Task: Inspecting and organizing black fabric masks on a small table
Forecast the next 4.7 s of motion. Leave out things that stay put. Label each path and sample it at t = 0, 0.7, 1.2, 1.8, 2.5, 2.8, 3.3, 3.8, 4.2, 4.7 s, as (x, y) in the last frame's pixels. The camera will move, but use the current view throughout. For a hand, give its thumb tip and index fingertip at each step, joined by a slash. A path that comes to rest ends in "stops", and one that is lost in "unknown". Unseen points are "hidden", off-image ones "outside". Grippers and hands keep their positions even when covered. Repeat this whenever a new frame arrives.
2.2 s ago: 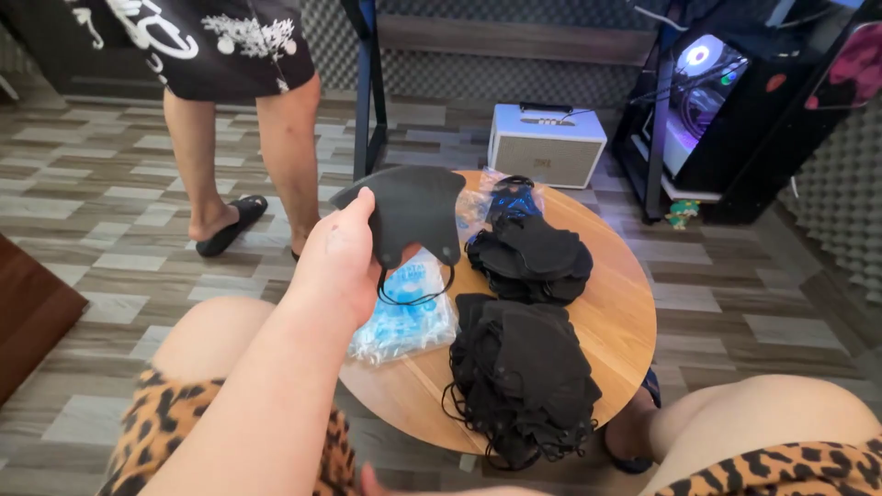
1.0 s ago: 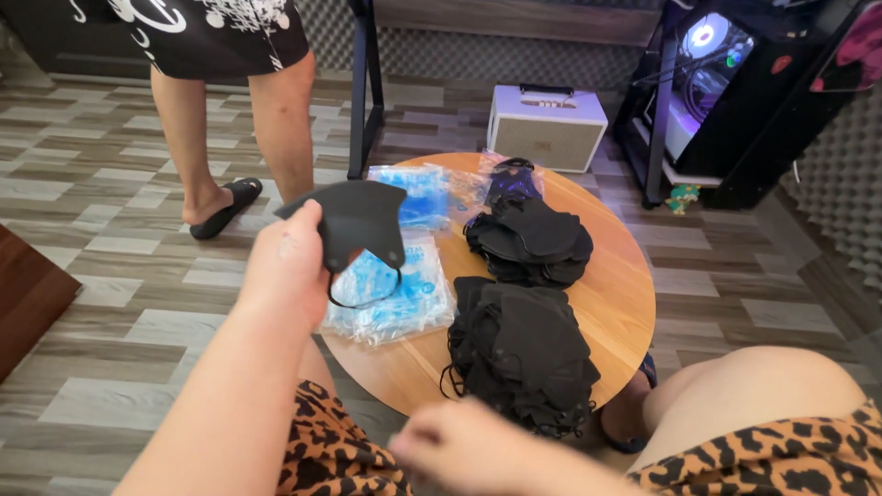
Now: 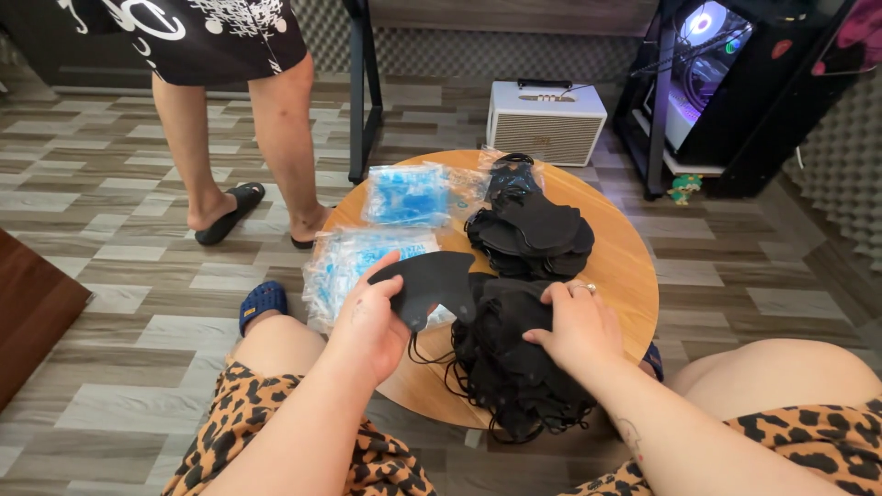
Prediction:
stack of black fabric masks: (433, 284) (454, 290) (465, 301) (471, 305) (484, 290) (482, 296) (450, 286) (447, 291) (453, 309) (471, 314)
black fabric mask: (526, 324) (524, 298) (503, 311) (501, 316) (485, 298) (483, 304) hidden hidden hidden hidden
black fabric mask: hidden hidden hidden hidden hidden hidden (537, 329) (566, 291) (512, 311) (494, 313)
left hand: (397, 277)/(395, 255) (431, 257)/(452, 237) (435, 245)/(498, 250) (451, 248)/(510, 258) (461, 252)/(477, 223) (460, 261)/(476, 235) (415, 259)/(427, 237) (412, 260)/(430, 241) (429, 249)/(474, 253) (389, 246)/(495, 250)
right hand: (531, 336)/(547, 301) (526, 268)/(522, 265) (506, 278)/(512, 271) (502, 288)/(514, 277) (542, 265)/(534, 245) (529, 265)/(523, 252) (547, 342)/(575, 321) (575, 261)/(582, 250) (502, 275)/(502, 265) (480, 275)/(489, 262)

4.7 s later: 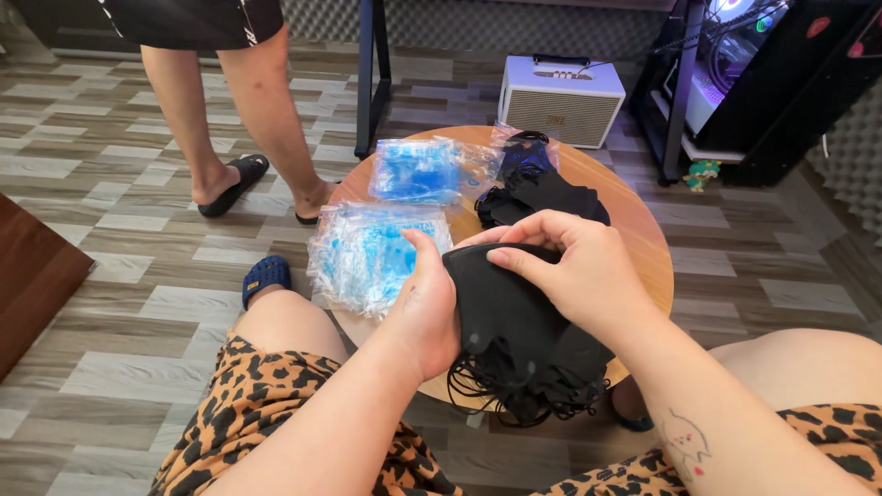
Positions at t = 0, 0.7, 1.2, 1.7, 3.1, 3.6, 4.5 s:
stack of black fabric masks: (482, 296) (498, 287) (486, 263) (481, 266) (466, 275) (467, 283) (496, 302)
black fabric mask: (507, 296) (509, 287) (493, 264) hidden hidden hidden hidden
black fabric mask: hidden hidden hidden hidden (561, 308) (550, 290) (512, 302)
left hand: (399, 222)/(510, 230) (470, 229)/(501, 220) (457, 220)/(472, 204) (460, 230)/(468, 200) (426, 236)/(450, 223) (433, 228)/(472, 229) (462, 223)/(524, 240)
right hand: (493, 256)/(503, 242) (523, 240)/(540, 227) (532, 248)/(533, 211) (545, 245)/(542, 207) (577, 283)/(588, 272) (554, 238)/(540, 225) (496, 258)/(501, 243)

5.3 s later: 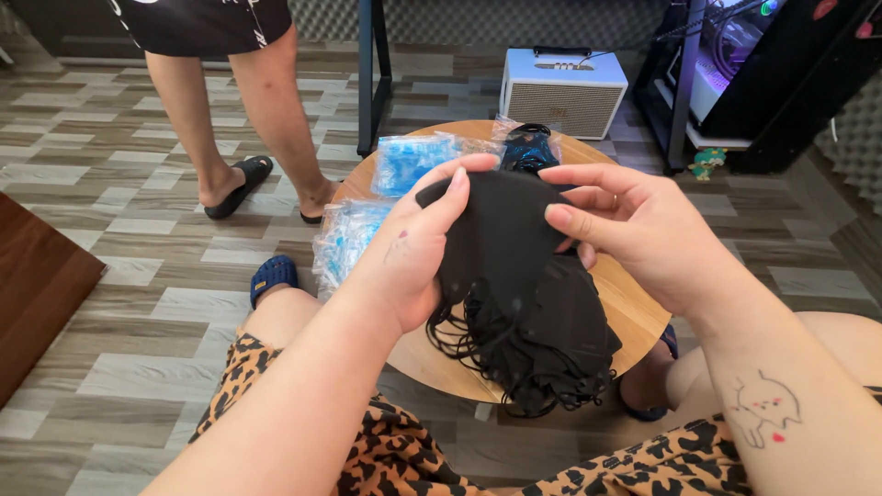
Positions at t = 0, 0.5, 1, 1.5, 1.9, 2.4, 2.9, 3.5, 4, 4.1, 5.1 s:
stack of black fabric masks: (496, 231) (523, 221) (510, 264) (499, 275) (480, 271) (466, 266) (466, 266) (459, 267) (490, 290) (490, 291) (507, 294)
black fabric mask: (503, 231) (527, 221) hidden hidden hidden hidden hidden hidden hidden hidden hidden
black fabric mask: hidden hidden hidden (566, 302) (562, 286) (554, 303) (550, 301) (583, 262) (512, 292) stops
left hand: (464, 169)/(493, 163) (503, 177)/(516, 152) (481, 221)/(497, 201) (473, 236)/(487, 219) (446, 233)/(464, 219) (429, 230)/(444, 218) (430, 232)/(448, 218) (426, 230)/(441, 216) (423, 216)/(505, 229) (419, 216)/(509, 230) (475, 225)/(517, 230)
right hand: (552, 213)/(541, 178) (568, 198)/(565, 174) (543, 310)/(574, 279) (559, 312)/(584, 272) (571, 261)/(581, 257) (571, 285)/(580, 271) (580, 280)/(577, 280) (595, 211)/(599, 199) (501, 256)/(507, 240) (498, 256)/(505, 242) (507, 253)/(546, 216)

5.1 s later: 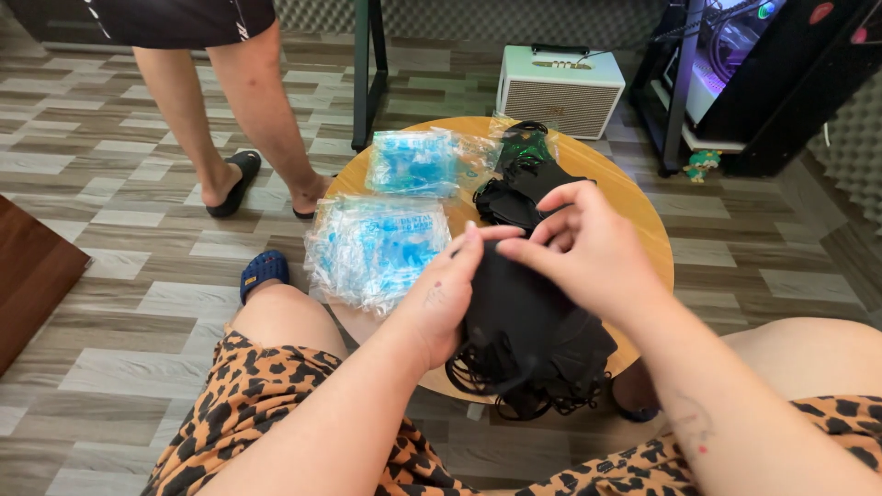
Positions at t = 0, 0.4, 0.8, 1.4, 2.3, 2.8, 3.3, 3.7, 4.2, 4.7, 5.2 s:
stack of black fabric masks: (504, 293) (486, 261) (491, 258) (510, 269) (445, 252) (455, 264) (495, 292) (495, 292) (501, 293) (498, 266) (497, 272)
black fabric mask: (513, 293) (493, 262) (496, 260) hidden hidden hidden hidden hidden hidden hidden hidden
black fabric mask: hidden hidden hidden hidden (550, 287) (547, 286) (514, 292) (510, 292) (515, 293) (505, 267) hidden
left hand: (473, 223)/(516, 228) (431, 197)/(480, 202) (472, 217)/(479, 202) (492, 231)/(494, 216) (410, 227)/(420, 211) (427, 227)/(435, 211) (446, 216)/(512, 236) (405, 221)/(516, 233) (435, 215)/(523, 240) (464, 213)/(489, 208) (473, 230)/(483, 216)
right hand: (506, 252)/(546, 214) (535, 238)/(542, 223) (531, 220)/(533, 207) (560, 197)/(518, 212) (555, 291)/(588, 266) (549, 241)/(540, 229) (503, 259)/(508, 251) (504, 260)/(515, 249) (501, 264)/(518, 251) (537, 222)/(536, 219) (561, 214)/(543, 225)

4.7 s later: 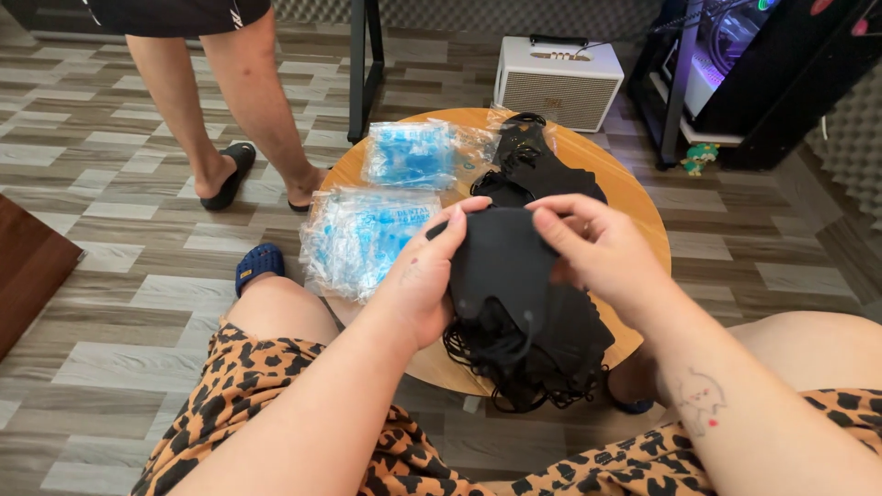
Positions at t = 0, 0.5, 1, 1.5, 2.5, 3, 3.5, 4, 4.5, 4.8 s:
stack of black fabric masks: (496, 258) (496, 264) (475, 261) (465, 261) (493, 290) (485, 256) (493, 259) (481, 262) (467, 263) (465, 266)
black fabric mask: hidden hidden (551, 291) (572, 288) (507, 290) (492, 256) hidden hidden hidden hidden
left hand: (462, 204)/(487, 199) (471, 222)/(482, 208) (447, 223)/(459, 210) (439, 224)/(452, 209) (465, 213)/(516, 229) (448, 194)/(477, 197) (456, 208)/(480, 201) (454, 232)/(459, 214) (442, 234)/(450, 218) (440, 234)/(448, 218)
right hand: (536, 214)/(535, 210) (560, 206)/(541, 217) (549, 316)/(587, 288) (561, 260)/(558, 235) (489, 261)/(505, 230) (533, 232)/(540, 229) (519, 215)/(512, 208) (556, 214)/(544, 234) (547, 321)/(587, 280) (555, 328)/(597, 295)

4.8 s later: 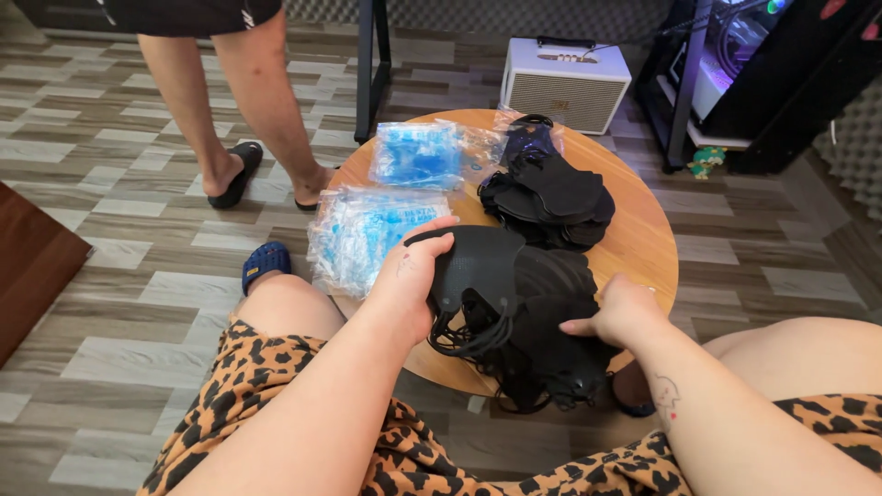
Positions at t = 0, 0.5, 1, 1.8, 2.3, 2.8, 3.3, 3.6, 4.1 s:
stack of black fabric masks: (474, 266) (464, 263) (489, 279) (498, 279) (491, 280) (490, 276) (497, 259) (503, 265) (484, 257)
black fabric mask: (562, 314) (571, 300) (511, 273) (545, 191) (511, 260) (502, 255) (502, 253) (505, 262) hidden
left hand: (450, 234)/(457, 219) (433, 232)/(443, 215) (493, 230)/(492, 215) (484, 229)/(491, 209) (408, 203)/(485, 206) (388, 202)/(486, 200) (473, 202)/(483, 196) (482, 214)/(487, 204) (452, 216)/(457, 206)
right hand: (561, 330)/(603, 297) (585, 280)/(590, 275) (557, 191)/(533, 220) (587, 180)/(595, 171) (518, 233)/(526, 202) (500, 233)/(517, 204) (522, 220)/(528, 194) (525, 222)/(521, 207) (544, 204)/(558, 195)

